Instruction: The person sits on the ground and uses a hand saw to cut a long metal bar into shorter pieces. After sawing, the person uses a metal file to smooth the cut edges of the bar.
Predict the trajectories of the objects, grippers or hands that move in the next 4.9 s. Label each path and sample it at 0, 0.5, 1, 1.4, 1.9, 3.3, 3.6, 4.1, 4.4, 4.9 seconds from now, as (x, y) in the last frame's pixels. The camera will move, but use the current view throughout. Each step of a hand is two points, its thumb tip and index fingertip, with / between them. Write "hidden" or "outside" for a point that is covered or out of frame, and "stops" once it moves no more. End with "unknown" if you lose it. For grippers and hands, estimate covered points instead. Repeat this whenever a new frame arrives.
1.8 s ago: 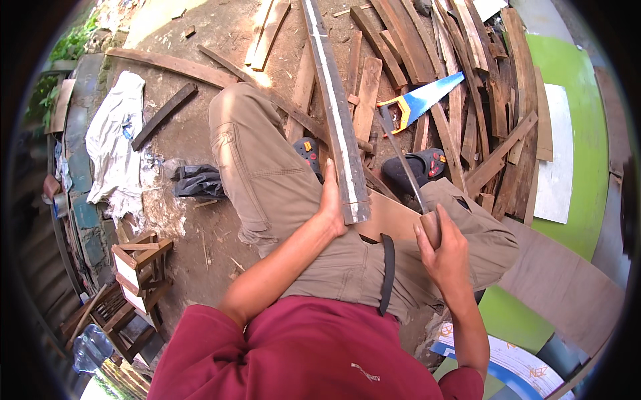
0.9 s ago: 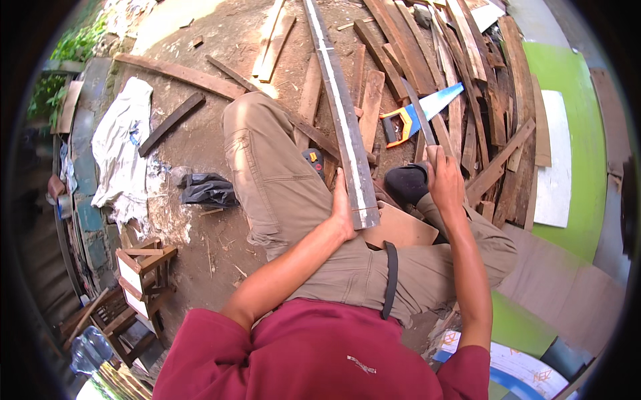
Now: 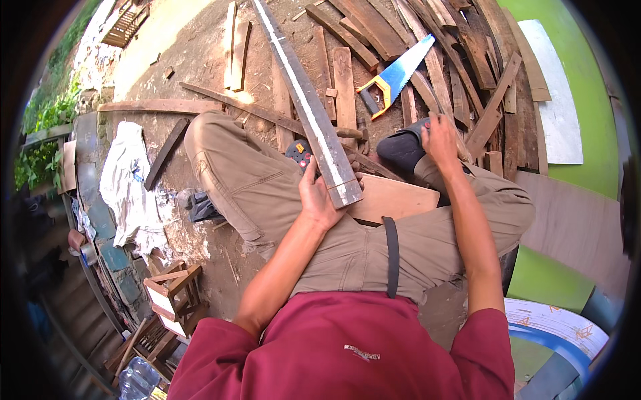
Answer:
long wooden plank with white stripe: (306, 100) (276, 105) (280, 111) (285, 105) (290, 103) (310, 99) (312, 96) (312, 101) (314, 103) (323, 108)
machete with wooden handle: (441, 112) (438, 109) (438, 109) (438, 109) (438, 109) (429, 108) (429, 102) (505, 75) (527, 88) (558, 105)
left hand: (311, 157)/(349, 156) (278, 171)/(299, 175) (305, 169)/(302, 176) (306, 169)/(308, 175) (304, 170)/(307, 175) (305, 135)/(323, 145) (310, 137)/(327, 147) (321, 137)/(342, 148) (317, 131)/(349, 139) (342, 124)/(357, 130)
right hand: (424, 130)/(431, 116) (342, 122)/(354, 121) (352, 112)/(356, 112) (369, 113)/(373, 107) (373, 109)/(378, 105) (437, 118)/(449, 128) (436, 114)/(440, 123) (520, 83)/(504, 62) (542, 103)/(527, 70) (568, 128)/(565, 105)

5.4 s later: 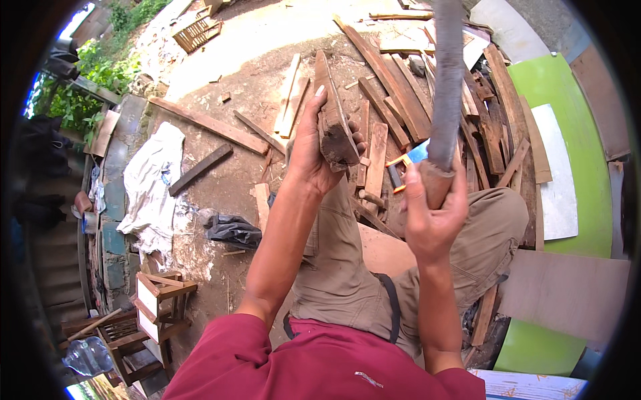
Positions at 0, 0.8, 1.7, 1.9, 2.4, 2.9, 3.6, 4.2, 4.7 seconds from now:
long wooden plank with white stripe: (332, 112) (303, 97) (316, 33) (325, 26) (364, 39) (364, 32) (329, 28) (337, 26) (336, 17)
machete with wooden handle: (446, 100) (261, 115) (321, 2) outside outside outside outside outside outside
left hand: (318, 90)/(348, 111) (269, 86)/(311, 105) (330, 65)/(290, 15) (329, 55)/(299, 6) (318, 40)/(305, 13) (367, 49)/(364, 13) (344, 32)/(321, 15) (346, 45)/(328, 9) (347, 41)/(323, 8)
right hand: (410, 171)/(427, 156) (323, 203)/(322, 159) (351, 100)/(366, 70) (356, 94)/(374, 60) (352, 98)/(389, 45) (380, 88)/(415, 37) (348, 91)/(362, 70) (361, 91)/(365, 66) (361, 83)/(365, 62)

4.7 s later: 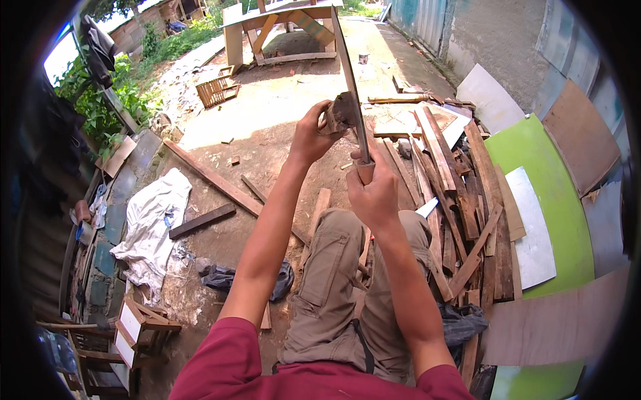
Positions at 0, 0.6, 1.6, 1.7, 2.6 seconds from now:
long wooden plank with white stripe: (342, 112) (341, 116) (348, 121) (347, 124) (346, 128)
machete with wooden handle: (354, 95) (353, 101) (415, 96) (357, 108) (377, 112)
right hand: (354, 168)/(358, 153) (353, 177)/(358, 161) (368, 179)/(378, 161) (356, 181)/(364, 166) (359, 189)/(361, 176)

